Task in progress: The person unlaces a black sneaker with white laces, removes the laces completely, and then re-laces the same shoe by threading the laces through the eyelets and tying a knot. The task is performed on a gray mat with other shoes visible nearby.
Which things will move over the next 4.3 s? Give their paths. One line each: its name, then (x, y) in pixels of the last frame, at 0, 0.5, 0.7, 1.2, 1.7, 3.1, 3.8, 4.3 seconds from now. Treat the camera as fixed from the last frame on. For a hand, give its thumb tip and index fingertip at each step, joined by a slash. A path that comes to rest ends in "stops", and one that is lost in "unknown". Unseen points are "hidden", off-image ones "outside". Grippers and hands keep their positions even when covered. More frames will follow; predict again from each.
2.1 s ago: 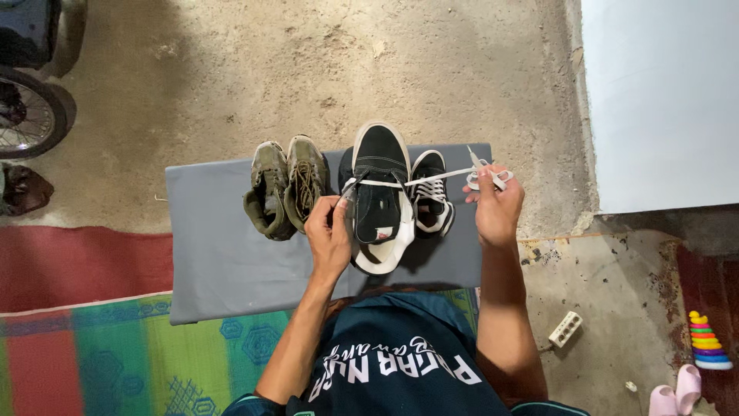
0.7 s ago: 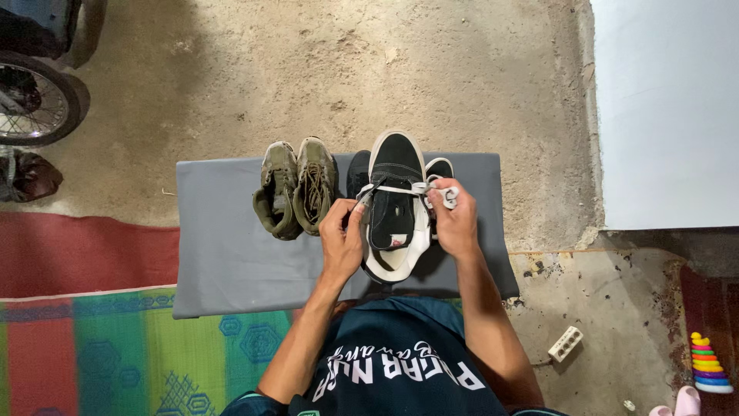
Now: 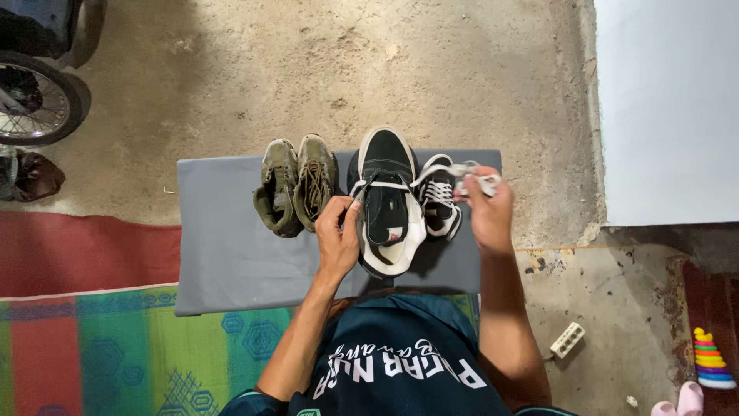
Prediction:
black sneaker with white sole: (388, 201) (394, 204) (394, 204) (391, 200) (392, 200) (389, 192) (360, 185) (380, 182)
white shoelace: (473, 179) (427, 191) (427, 192) (461, 179) (492, 169) (504, 163) (562, 166) (453, 180)
left hand: (356, 203)/(355, 209) (362, 206)/(363, 210) (363, 206)/(362, 211) (356, 204)/(357, 210) (358, 204)/(359, 210) (347, 198)/(352, 202) (323, 194)/(330, 198) (339, 191)/(345, 196)
right hand: (468, 178)/(465, 173) (419, 196)/(417, 188) (417, 194)/(419, 190) (457, 178)/(451, 172) (488, 169)/(486, 160) (504, 158)/(497, 152) (569, 155)/(564, 149) (443, 180)/(442, 167)

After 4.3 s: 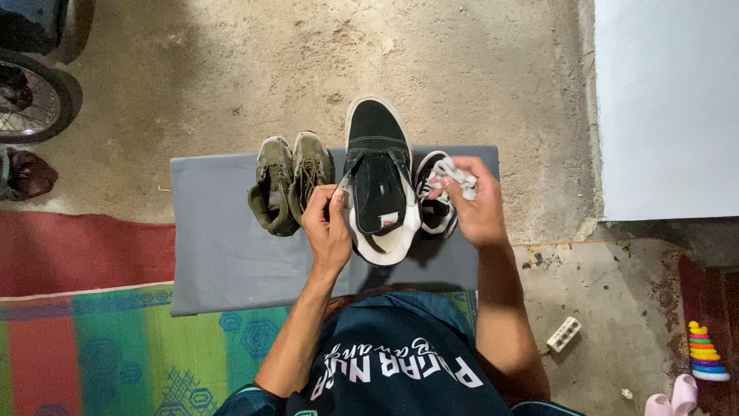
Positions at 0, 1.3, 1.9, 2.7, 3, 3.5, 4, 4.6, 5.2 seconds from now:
black sneaker with white sole: (380, 181) (398, 181) (429, 166) (505, 166) (479, 169) stops
white shoelace: (454, 179) (456, 221) (478, 210) (537, 173) (508, 169) (512, 168) (515, 186) (501, 191) (498, 197)
left hand: (339, 191)/(344, 196) (394, 218)/(386, 210) (390, 199)/(388, 182) (420, 213)/(416, 208) (407, 226)/(393, 229) (411, 226)/(399, 226) (411, 238)/(397, 228) (397, 242)/(384, 233) (397, 245)/(381, 234)
right hand: (444, 179)/(443, 166) (445, 199)/(448, 184) (458, 198)/(461, 184) (503, 196)/(504, 188) (475, 197)/(475, 190) (474, 194)/(477, 192) (483, 209)/(494, 200) (463, 214)/(464, 202) (463, 225)/(465, 206)

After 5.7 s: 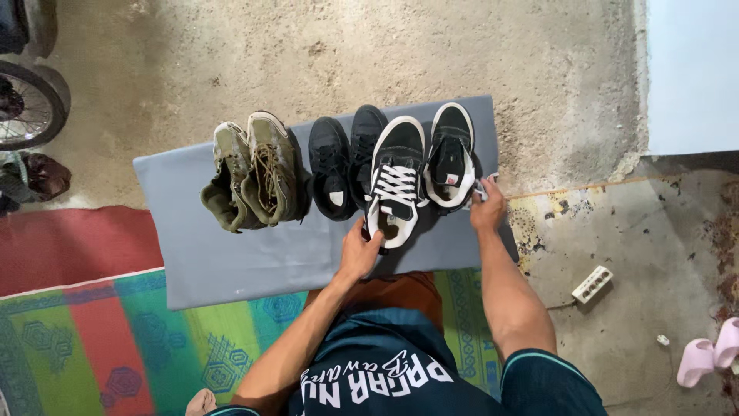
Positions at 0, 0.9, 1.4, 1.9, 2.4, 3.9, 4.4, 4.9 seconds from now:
white shoelace: (480, 191) (467, 210) (474, 226) stops
black sneaker with white sole: (396, 183) (386, 181) (384, 180) (379, 171) (342, 192) (271, 219) (296, 221) (293, 223)
white shoelace: (396, 183) (386, 182) (384, 181) (379, 173) (343, 191) (282, 221) (283, 240) (289, 235)
left hand: (379, 230)/(370, 216) (375, 230)/(368, 216) (375, 227)/(367, 212) (375, 218)/(366, 198) (363, 230)/(353, 209) (351, 228)/(344, 214) (331, 220)/(327, 218) (364, 227)/(356, 216)
right hand: (474, 192)/(482, 175) (474, 173)/(475, 162) (484, 179)/(490, 154) (408, 204)/(424, 164) (409, 188)/(428, 189) (389, 209)/(398, 207) (410, 204)/(414, 198) (402, 210)/(408, 206)

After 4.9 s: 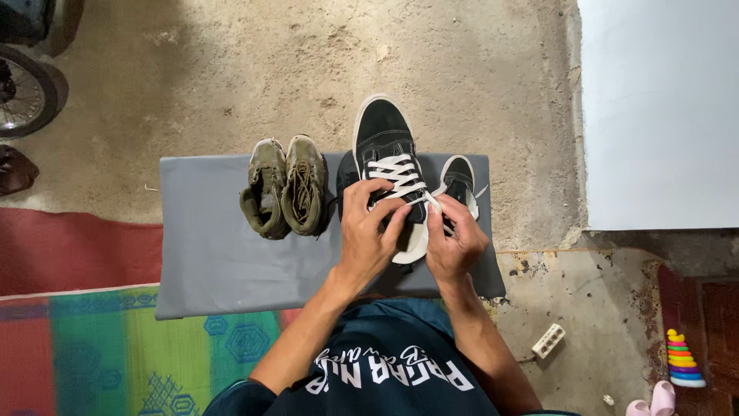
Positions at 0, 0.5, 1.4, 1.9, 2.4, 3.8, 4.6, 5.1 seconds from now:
black sneaker with white sole: (390, 176) (391, 180) (400, 179) (396, 178) (407, 175) (401, 178) stops
left hand: (406, 212)/(402, 202) (390, 212)/(385, 206) (389, 211)/(387, 208) (406, 210)/(400, 203) (348, 187)/(341, 183) (369, 207)/(368, 184) (366, 209)/(366, 186) (363, 207)/(364, 184)
right hand: (432, 205)/(439, 200) (431, 206)/(438, 200) (442, 203)/(448, 198) (436, 207)/(443, 203) (451, 207)/(456, 200) (416, 212)/(410, 194) (389, 211)/(395, 192) (380, 210)/(384, 205)

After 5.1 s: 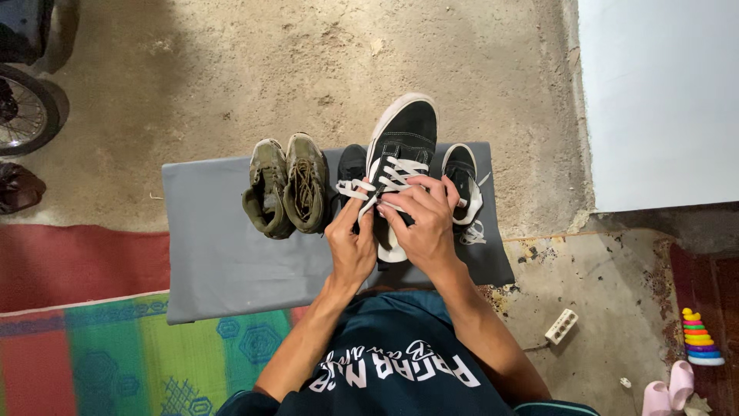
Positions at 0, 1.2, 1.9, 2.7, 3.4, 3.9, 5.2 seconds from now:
black sneaker with white sole: (401, 173) (396, 171) (399, 173) (385, 167) (388, 176) (390, 183) (390, 183)
left hand: (366, 206)/(366, 183) (362, 203)/(362, 180) (364, 204)/(362, 183) (353, 200)/(348, 177) (403, 201)/(403, 186) (397, 216)/(390, 199) (385, 215)/(380, 206)
right hand: (383, 208)/(387, 202) (380, 203)/(384, 196) (382, 203)/(386, 195) (406, 203)/(431, 192) (427, 196)/(431, 195) (431, 200)/(433, 198) (430, 201)/(432, 200)

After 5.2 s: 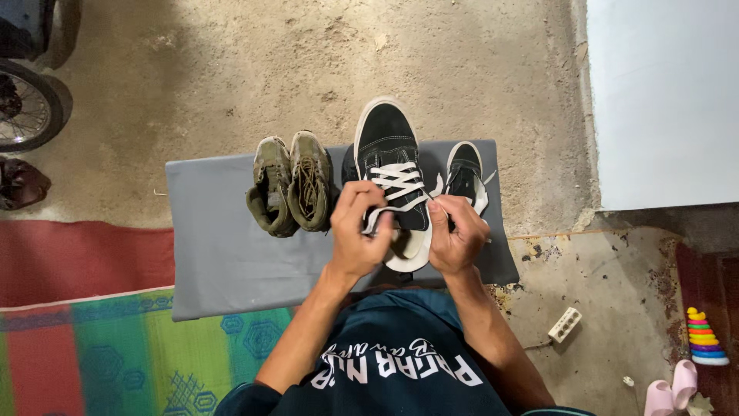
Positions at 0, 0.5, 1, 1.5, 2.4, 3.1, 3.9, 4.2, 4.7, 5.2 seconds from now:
black sneaker with white sole: (393, 181) (395, 182) (394, 183) (392, 185) (411, 178) (402, 178) (394, 176) stops
left hand: (387, 213)/(383, 205) (414, 216)/(407, 200) (391, 215)/(387, 209) (402, 215)/(394, 209) (357, 207)/(355, 211) (389, 209)/(372, 215) (363, 204)/(358, 195) (368, 206)/(363, 200) stops
right hand: (433, 200)/(435, 199) (435, 202)/(437, 201) (435, 201)/(437, 199) (432, 202)/(435, 200) (454, 195)/(453, 194) (446, 195)/(445, 195) (401, 200)/(407, 183) (385, 204)/(390, 192) (394, 203)/(401, 182) (387, 203)/(393, 201)

